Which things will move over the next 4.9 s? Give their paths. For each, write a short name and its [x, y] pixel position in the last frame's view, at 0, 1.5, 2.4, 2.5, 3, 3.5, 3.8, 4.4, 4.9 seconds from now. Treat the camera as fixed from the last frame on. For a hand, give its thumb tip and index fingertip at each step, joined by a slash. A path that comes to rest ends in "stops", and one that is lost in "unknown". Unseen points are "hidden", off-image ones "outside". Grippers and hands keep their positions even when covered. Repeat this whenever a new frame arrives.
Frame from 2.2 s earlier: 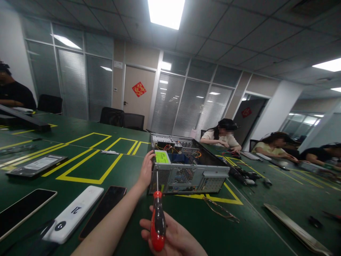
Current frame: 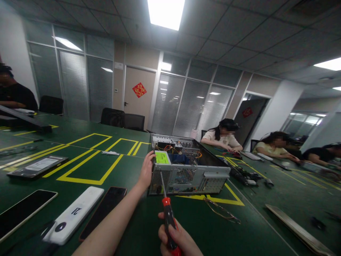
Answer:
red and black screwdriver: [169, 220] [186, 213] [188, 215] [184, 215] [175, 211] [177, 216] [180, 214] [183, 217] [171, 219]
right hand: [170, 223]/[159, 215] [195, 210]/[178, 211] [194, 208]/[180, 211] [189, 208]/[177, 209] [183, 219]/[170, 204] [185, 213]/[172, 209] [185, 209]/[172, 206] [184, 210]/[172, 213] [174, 211]/[162, 217]

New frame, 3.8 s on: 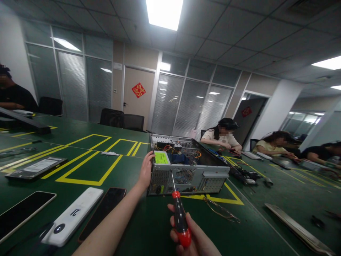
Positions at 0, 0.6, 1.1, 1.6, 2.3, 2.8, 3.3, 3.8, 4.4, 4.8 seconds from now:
red and black screwdriver: [180, 214] [182, 217] [171, 219] [171, 219] [171, 218] [168, 220] [170, 219] [170, 218] [172, 219] [168, 221]
right hand: [184, 209]/[171, 206] [184, 210]/[172, 213] [173, 211]/[161, 217] [172, 210]/[163, 218] [174, 210]/[165, 219] [172, 212]/[164, 227] [174, 211]/[164, 218] [173, 211]/[162, 218] [172, 209]/[166, 223] [168, 209]/[159, 218]

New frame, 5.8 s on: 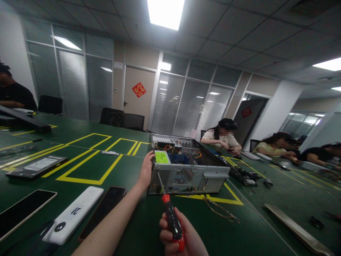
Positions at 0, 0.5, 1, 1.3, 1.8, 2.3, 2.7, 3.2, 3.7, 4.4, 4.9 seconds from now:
red and black screwdriver: [171, 217] [171, 218] [170, 218] [170, 219] [172, 218] [175, 221] [179, 221] [178, 220] [183, 218] [180, 219] [183, 218]
right hand: [172, 205]/[165, 216] [171, 206]/[164, 218] [174, 211]/[166, 220] [173, 209]/[160, 214] [175, 209]/[169, 219] [178, 210]/[167, 215] [181, 210]/[170, 215] [177, 205]/[167, 209] [182, 208]/[176, 220] [181, 205]/[170, 208] [181, 206]/[174, 214]

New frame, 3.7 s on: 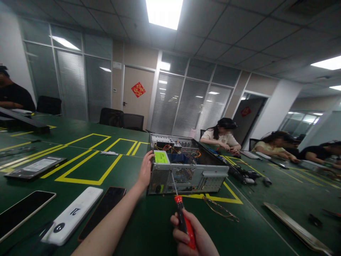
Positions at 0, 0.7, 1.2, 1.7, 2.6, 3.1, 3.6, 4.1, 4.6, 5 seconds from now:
red and black screwdriver: [183, 218] [179, 218] [182, 218] [183, 218] [186, 215] [184, 216] [182, 217] [188, 216] [167, 223] [170, 220]
right hand: [181, 208]/[176, 220] [181, 204]/[170, 207] [181, 205]/[174, 213] [181, 205]/[177, 215] [190, 204]/[185, 213] [187, 205]/[177, 210] [182, 202]/[173, 207] [189, 204]/[186, 213] [170, 210]/[157, 218] [172, 207]/[161, 214]

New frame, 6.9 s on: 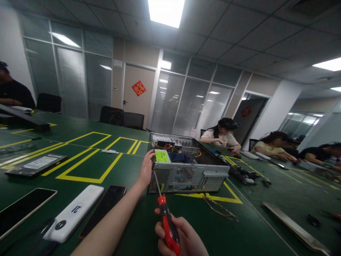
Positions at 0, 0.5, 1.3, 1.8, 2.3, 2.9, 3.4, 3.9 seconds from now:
red and black screwdriver: [167, 220] [168, 217] [168, 216] [167, 214] [166, 216] [171, 220] [173, 218] [183, 212]
right hand: [172, 215]/[157, 212] [173, 214]/[159, 209] [173, 215]/[161, 213] [176, 218]/[158, 208] [173, 211]/[160, 212] [173, 214]/[169, 210] [176, 209]/[167, 205] [190, 212]/[176, 204]

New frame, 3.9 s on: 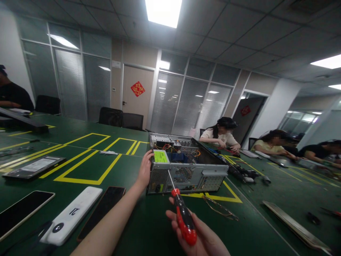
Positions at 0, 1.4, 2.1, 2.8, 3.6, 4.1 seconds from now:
red and black screwdriver: [182, 212] [182, 212] [189, 212] [186, 209] [176, 212] [183, 214]
right hand: [189, 212]/[175, 204] [187, 211]/[177, 200] [192, 201]/[180, 203] [198, 207]/[177, 200] [184, 226]/[171, 202] [188, 208]/[175, 208]

